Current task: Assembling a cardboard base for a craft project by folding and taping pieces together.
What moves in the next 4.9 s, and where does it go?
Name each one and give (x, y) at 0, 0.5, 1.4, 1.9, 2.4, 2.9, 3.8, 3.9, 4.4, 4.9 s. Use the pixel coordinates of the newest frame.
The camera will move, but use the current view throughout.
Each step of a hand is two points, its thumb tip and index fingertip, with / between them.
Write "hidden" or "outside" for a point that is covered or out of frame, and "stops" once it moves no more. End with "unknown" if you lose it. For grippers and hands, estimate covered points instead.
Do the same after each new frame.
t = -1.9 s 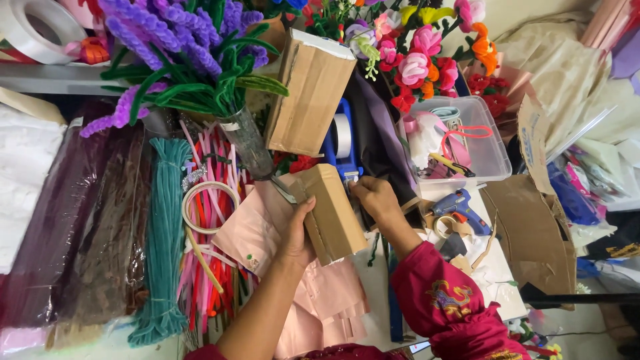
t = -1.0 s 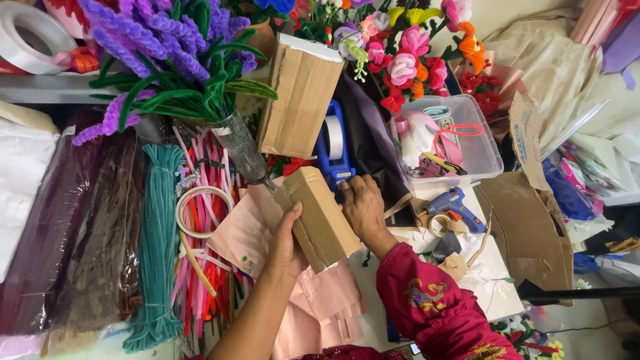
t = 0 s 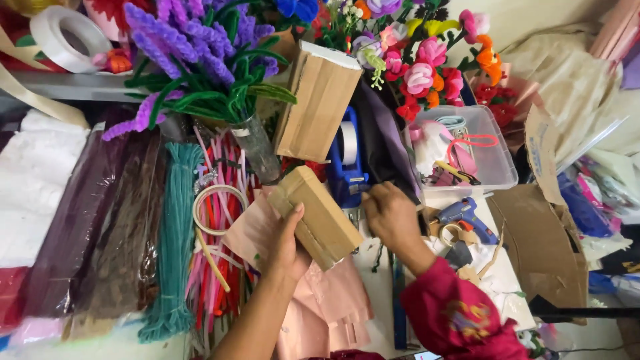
small cardboard-wrapped foam block: (315, 217) (295, 210) (330, 273) (321, 276) (317, 287) (315, 290) (319, 293) (319, 292) (322, 300) (325, 300)
piece of clear tape: (364, 200) (351, 231) (353, 231) (355, 231) (328, 278) (322, 287) (327, 294) (326, 293) (324, 287) hidden
left hand: (303, 202)/(303, 203) (292, 204)/(265, 191) (305, 255)/(320, 232) (316, 302)/(311, 247) (316, 312)/(318, 261) (317, 312)/(323, 267) (320, 318)/(324, 266) (319, 317)/(324, 266) (324, 323)/(324, 268) (324, 321)/(320, 267)
right hand: (364, 196)/(371, 204) (353, 235)/(342, 241) (332, 255)/(351, 194) (361, 247)/(351, 238) (337, 289)/(330, 288) (329, 288)/(329, 288) (332, 296)/(316, 276) (331, 295)/(315, 274) (323, 292)/(316, 253) (314, 274)/(309, 260)

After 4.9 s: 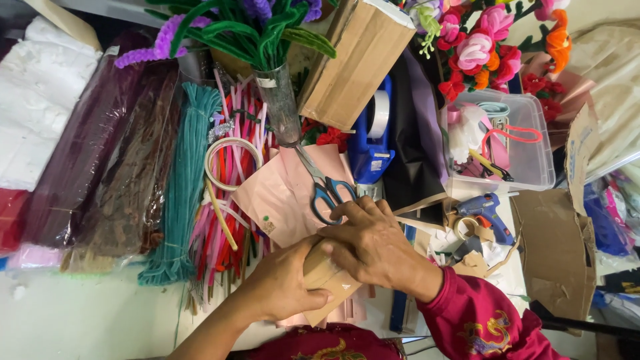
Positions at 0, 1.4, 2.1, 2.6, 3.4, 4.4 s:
small cardboard-wrapped foam block: (330, 275) (325, 268) (276, 231) (387, 221) (325, 225) (315, 221)
left hand: (326, 295)/(328, 240) (314, 280)/(312, 237) (241, 230)/(258, 217) (326, 276)/(324, 244) (332, 257)/(306, 193) (327, 249)/(300, 204)
right hand: (325, 247)/(319, 232) (329, 280)/(369, 216) (326, 302)/(335, 230) (419, 247)/(447, 196) (331, 242)/(322, 211) (489, 266)/(489, 262)

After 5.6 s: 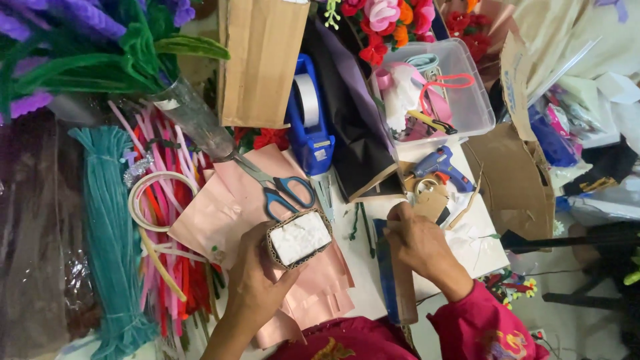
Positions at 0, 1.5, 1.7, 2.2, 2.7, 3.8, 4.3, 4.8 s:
small cardboard-wrapped foam block: (298, 241) (283, 250) (284, 252) (300, 263) (302, 244) (286, 251) (293, 247) (292, 248)
long cardboard strip: (402, 275) (328, 223) (331, 226) (344, 244) (357, 225) (293, 248) (294, 238) (280, 237)
left hand: (304, 266)/(270, 223) (295, 273)/(261, 214) (294, 265)/(284, 231) (311, 271)/(304, 242) (312, 266)/(290, 228) (290, 248)/(297, 230) (311, 268)/(276, 207) (304, 269)/(274, 208)
right hand: (391, 233)/(394, 223) (406, 228)/(404, 235) (409, 229)/(397, 237) (358, 230)/(339, 199) (388, 207)/(387, 213) (340, 221)/(332, 183) (336, 213)/(346, 212) (326, 215)/(335, 217)

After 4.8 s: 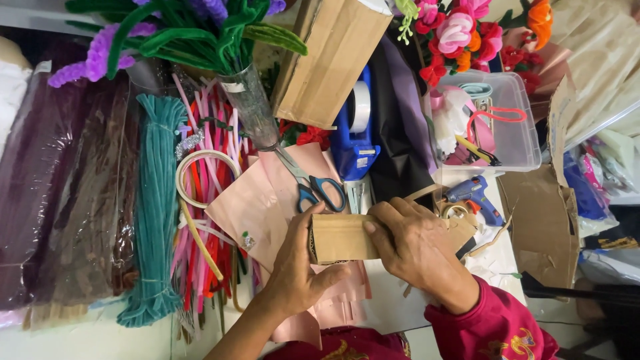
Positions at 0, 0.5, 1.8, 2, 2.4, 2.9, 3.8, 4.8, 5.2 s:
small cardboard-wrapped foam block: (330, 248) (330, 250) (324, 240) hidden hidden hidden (284, 181) stops
long cardboard strip: (380, 236) (373, 238) (359, 225) (371, 217) (368, 219) (366, 218) (309, 242) (282, 231) (284, 225)
blue-handled scissors: (310, 184) (310, 184) (310, 184) (310, 184) (310, 184) (310, 184) (310, 184) (325, 182) (366, 206)
left hand: (345, 270)/(319, 205) (319, 240)/(312, 206) (353, 251)/(338, 203) (343, 246)/(330, 199) (348, 251)/(328, 205) (352, 262)/(319, 209) (294, 275)/(293, 276) (281, 254)/(282, 256) (284, 249)/(287, 241)
right hand: (369, 222)/(376, 226) (365, 223)/(376, 231) (353, 208)/(366, 201) (401, 221)/(400, 225) (371, 247)/(364, 248) (355, 231)/(347, 237) (303, 266)/(289, 264) (329, 206)/(336, 186) (385, 229)/(388, 217)

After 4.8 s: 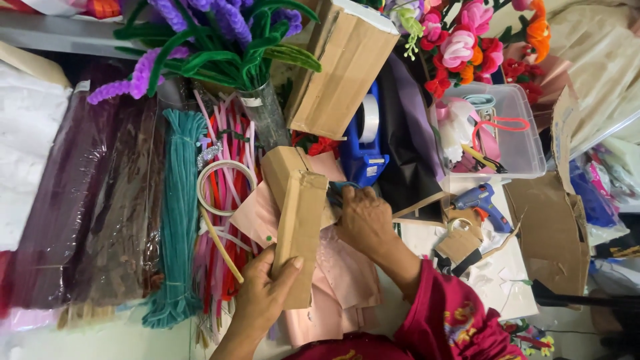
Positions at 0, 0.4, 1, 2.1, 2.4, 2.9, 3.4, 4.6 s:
long cardboard strip: (299, 238) (301, 232) (354, 238) (399, 259) (414, 257) (439, 265) (445, 272) (451, 265)
blue-handled scissors: (338, 191) (378, 214) (432, 303) (439, 296) (447, 296) (456, 305) (456, 307) (473, 288)
left hand: (299, 261)/(299, 262) (302, 255)/(304, 248) (348, 260)/(344, 266) (382, 287)/(378, 283) (395, 276)/(378, 286) (421, 280)/(404, 284) (429, 287)/(411, 292) (426, 275)/(425, 276)
right hand: (342, 215)/(348, 196) (398, 236)/(400, 225) (427, 325)/(424, 318) (419, 325)/(442, 315) (430, 327)/(457, 323) (427, 328)/(460, 333) (428, 328)/(456, 339) (440, 302)/(464, 336)

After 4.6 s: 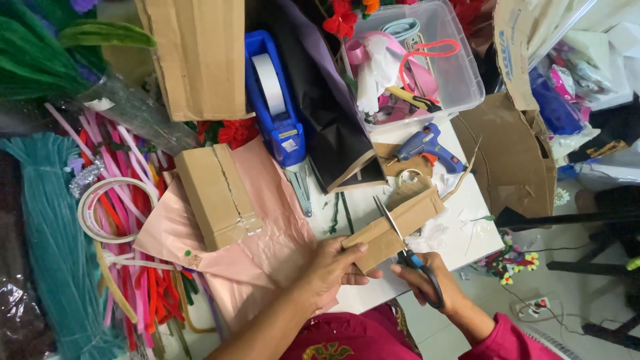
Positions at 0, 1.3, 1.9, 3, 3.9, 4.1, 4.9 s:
long cardboard strip: (396, 226) (399, 207) stops
blue-handled scissors: (407, 254) (363, 255) (352, 282) (339, 283) (358, 280) (362, 279) (385, 279)
small cut cardboard rectangle: hidden (310, 269) (270, 263) (278, 253) (322, 245) (332, 253) (359, 255)
left hand: (368, 244)/(372, 243) (313, 275)/(322, 269) (284, 256)/(293, 257) (300, 253)/(303, 257) (334, 243)/(329, 270) (342, 251)/(316, 276) (369, 256)/(351, 266)
right hand: (391, 267)/(419, 295) (334, 274)/(340, 296) (342, 303)/(348, 296) (331, 304)/(348, 302) (344, 291)/(343, 295) (355, 292)/(352, 307) (375, 278)/(373, 324)

